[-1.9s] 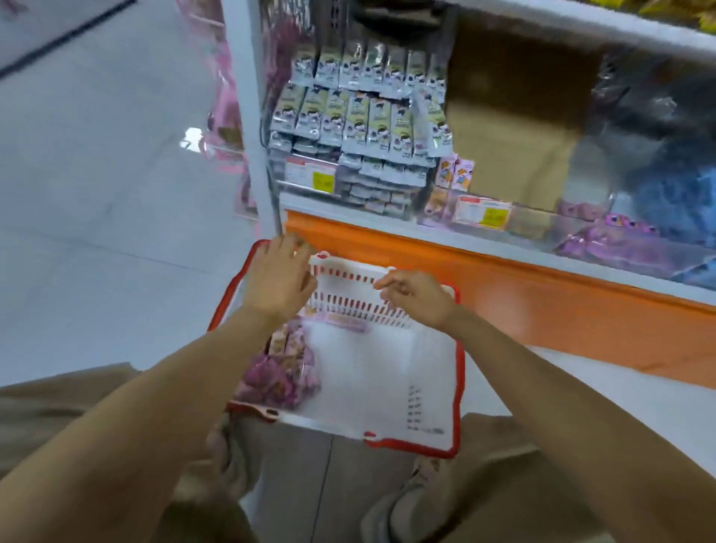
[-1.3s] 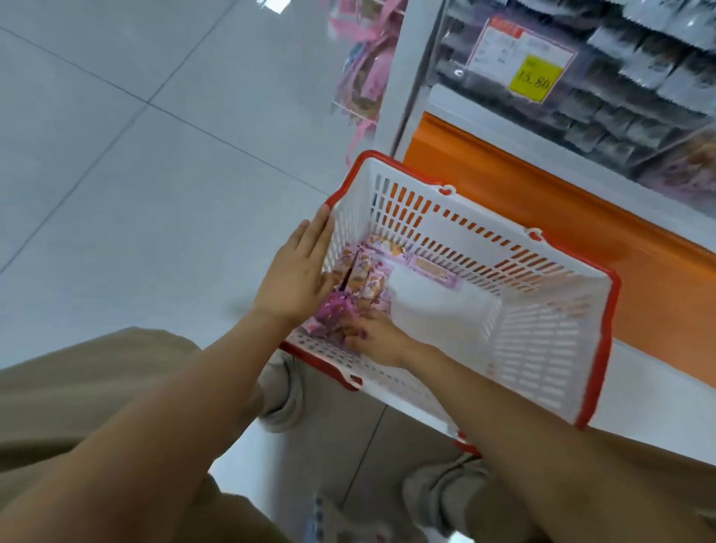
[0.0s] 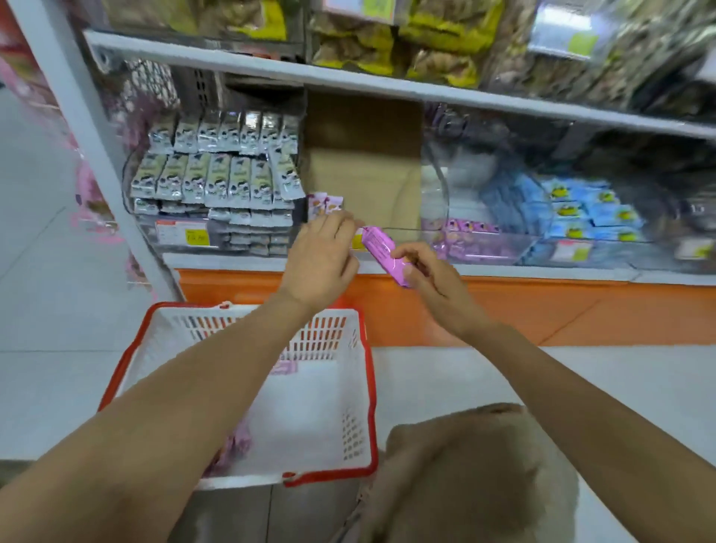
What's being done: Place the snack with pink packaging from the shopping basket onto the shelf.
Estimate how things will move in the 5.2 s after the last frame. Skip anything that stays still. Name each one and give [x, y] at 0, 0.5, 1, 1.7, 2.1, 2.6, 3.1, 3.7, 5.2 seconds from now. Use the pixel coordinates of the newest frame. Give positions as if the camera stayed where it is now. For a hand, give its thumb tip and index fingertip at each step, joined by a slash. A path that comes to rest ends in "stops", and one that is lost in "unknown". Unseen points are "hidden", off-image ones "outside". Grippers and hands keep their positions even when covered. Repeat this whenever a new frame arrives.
magenta snack bar: [386, 255] [481, 198] [448, 199] [447, 208] stops
magenta snack bar: hidden hidden hidden hidden hidden hidden [181, 457] [198, 416] [468, 201]
left hand: [348, 258]/[353, 233] [426, 230]/[435, 191] [428, 233]/[443, 195] [416, 237]/[428, 208] [324, 261]/[333, 246] [136, 378]/[128, 344] [128, 417]/[118, 372] [130, 410]/[117, 365] [436, 213]/[438, 181]
right hand: [404, 268]/[391, 257] [494, 206]/[484, 191] [454, 200]/[447, 192] [463, 192]/[455, 191] [379, 220]/[369, 222] [203, 383]/[193, 379] [187, 474]/[177, 466] [191, 418]/[187, 416] [477, 194]/[477, 189]

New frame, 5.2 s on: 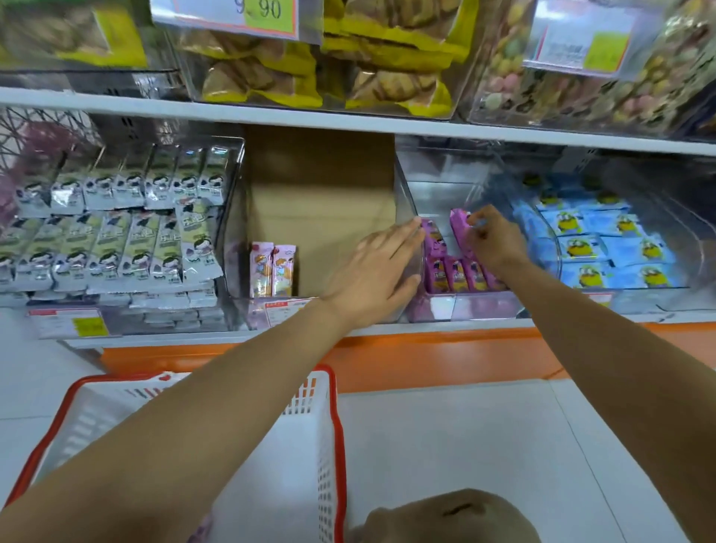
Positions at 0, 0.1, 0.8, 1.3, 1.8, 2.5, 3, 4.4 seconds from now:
light pink snack bar: hidden hidden hidden hidden hidden [180, 513] [195, 505] [296, 244]
left hand: [415, 273]/[419, 227] [414, 275]/[418, 228] [411, 278]/[421, 230] [272, 374]/[283, 340] [65, 512]/[62, 467] [60, 526]/[29, 478] [64, 522]/[28, 478] [196, 338]/[177, 270]
right hand: [472, 230]/[472, 222] [466, 231]/[467, 222] [460, 232]/[453, 230] [355, 320]/[348, 322] [176, 507]/[172, 495] outside outside/[200, 533] [295, 265]/[287, 239]

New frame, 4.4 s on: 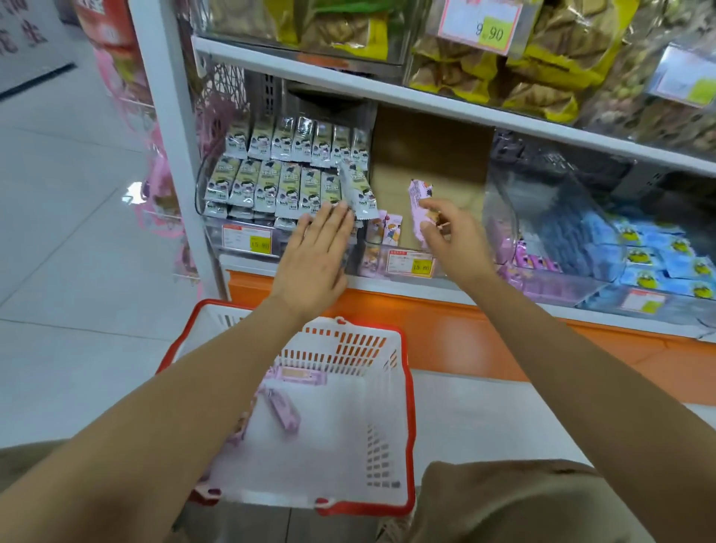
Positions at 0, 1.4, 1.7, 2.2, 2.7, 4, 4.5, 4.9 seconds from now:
light pink snack bar: [422, 209] [409, 232] stops
light pink snack bar: [282, 410] [282, 410] [280, 410] [288, 406] [267, 383] [441, 219] [427, 232] [426, 235]
left hand: [344, 264]/[347, 208] [190, 397]/[177, 355] [177, 416]/[156, 373] [184, 415]/[161, 371] [215, 381]/[195, 355] [360, 292]/[375, 237] [354, 295]/[369, 242] [339, 313]/[347, 264]
right hand: [426, 222]/[419, 202] [283, 401]/[277, 389] [276, 433]/[275, 417] [282, 433]/[281, 423] [273, 402]/[270, 379] [447, 226]/[445, 215] [436, 238]/[425, 237] [401, 257]/[386, 248]

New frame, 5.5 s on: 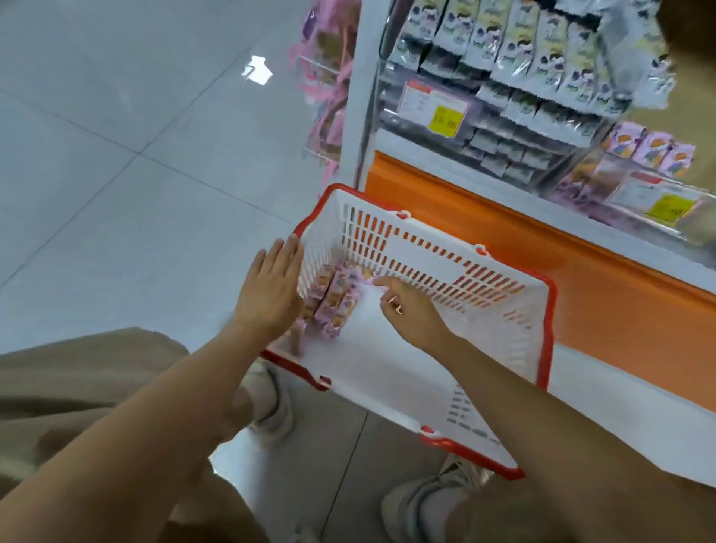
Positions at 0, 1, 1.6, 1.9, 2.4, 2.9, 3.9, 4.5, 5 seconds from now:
light pink snack bar: hidden [346, 311] [390, 308] [511, 283] outside [713, 165] [708, 173] stops
left hand: [299, 289]/[300, 240] [297, 293]/[298, 246] [302, 293]/[300, 238] [400, 284]/[408, 232] [613, 226]/[703, 149] [568, 226]/[639, 156] [359, 262]/[364, 215] [308, 287]/[304, 238] [313, 287]/[306, 238]
right hand: [384, 300]/[373, 285] [336, 334]/[337, 322] [398, 316]/[392, 297] [516, 308]/[522, 276] outside [704, 182]/[709, 159] [459, 268]/[446, 259] [343, 322]/[343, 305] [351, 326]/[350, 317]

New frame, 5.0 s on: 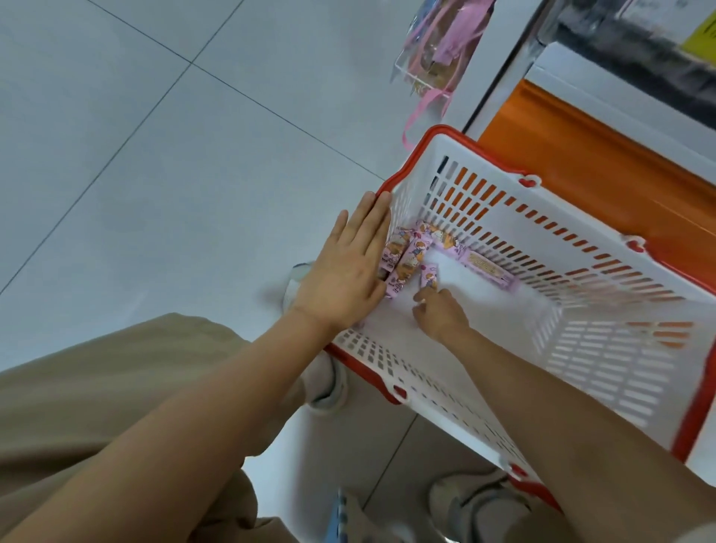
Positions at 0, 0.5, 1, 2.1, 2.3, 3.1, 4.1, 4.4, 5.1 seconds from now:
light pink snack bar: [428, 282] [503, 301] outside outside outside outside stops
light pink snack bar: [488, 269] [488, 269] [488, 269] [488, 269] [488, 269] [488, 269] [461, 296] [454, 299] [576, 341]
left hand: [389, 270]/[388, 207] [393, 270]/[393, 202] outside outside outside [412, 260]/[430, 208] [377, 255]/[379, 193] [376, 256]/[379, 191] [594, 305]/[574, 324]
right hand: [418, 305]/[418, 292] [505, 315]/[499, 311] outside outside outside [539, 296]/[527, 282] [447, 315]/[450, 301] [454, 312]/[464, 302] [612, 346]/[580, 330]

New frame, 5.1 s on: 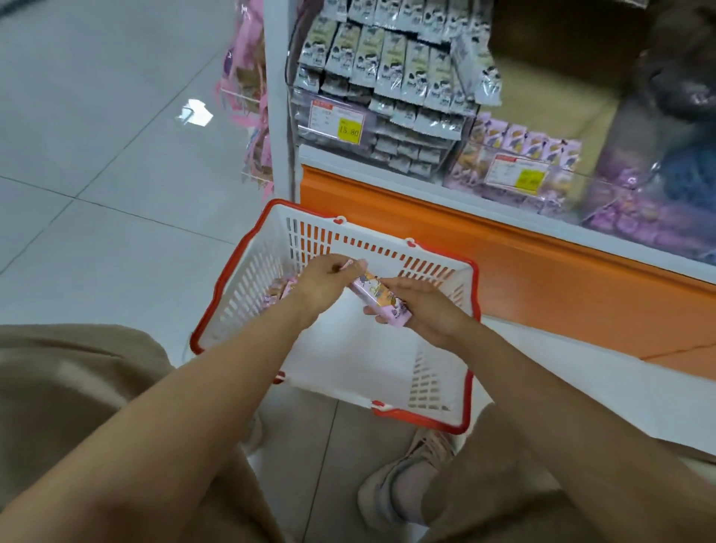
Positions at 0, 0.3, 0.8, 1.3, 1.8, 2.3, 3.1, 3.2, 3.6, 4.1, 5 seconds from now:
light pink snack bar: [378, 296] [416, 281] [597, 173] [593, 147] [583, 159] [583, 152] hidden hidden hidden hidden hidden
light pink snack bar: [285, 306] [285, 306] [285, 306] [285, 306] [285, 306] [285, 306] [285, 306] [282, 306] [292, 306] [331, 282] [538, 116]
left hand: [362, 262]/[362, 279] [415, 240]/[403, 263] [513, 188]/[520, 142] [474, 190]/[504, 134] [473, 194]/[503, 136] [393, 230]/[411, 189] [239, 287]/[236, 253] [242, 288]/[237, 254] [244, 282]/[236, 250] [256, 280]/[249, 234] [426, 192]/[451, 128]
right hand: [388, 286]/[372, 284] [426, 291]/[421, 281] [602, 195]/[595, 172] [604, 159]/[589, 148] [595, 162]/[581, 164] [481, 183]/[465, 175] [287, 321]/[283, 302] [279, 325]/[276, 307] [287, 313]/[290, 309] [332, 285]/[329, 280] [539, 124]/[536, 108]

